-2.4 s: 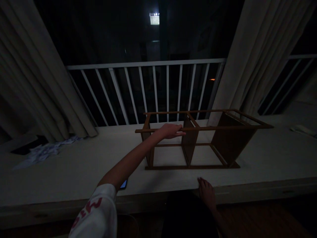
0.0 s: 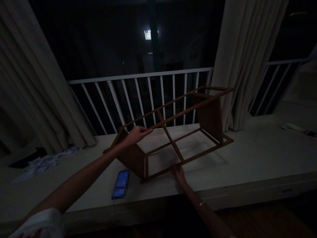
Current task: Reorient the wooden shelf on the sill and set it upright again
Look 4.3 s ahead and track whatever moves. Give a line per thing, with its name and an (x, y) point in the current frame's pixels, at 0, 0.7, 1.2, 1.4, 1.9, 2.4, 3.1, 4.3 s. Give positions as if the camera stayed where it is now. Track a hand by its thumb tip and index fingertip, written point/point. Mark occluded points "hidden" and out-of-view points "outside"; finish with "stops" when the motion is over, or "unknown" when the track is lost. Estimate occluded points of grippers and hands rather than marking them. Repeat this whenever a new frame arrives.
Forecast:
brown three-tier wooden shelf: (169, 136) (185, 125) (184, 122) (177, 123) (169, 127) stops
left hand: (152, 131)/(144, 137) (158, 130)/(153, 137) (160, 135)/(158, 141) (155, 139)/(154, 145) (147, 145)/(149, 150) (146, 145)/(148, 150) (146, 146)/(148, 148) (148, 183)/(146, 175)
right hand: (175, 166)/(174, 166) (203, 151)/(202, 151) (209, 140)/(209, 140) (205, 139)/(205, 138) (197, 138)/(197, 136) (196, 139)/(196, 137) (196, 139)/(197, 137) (196, 178)/(198, 170)

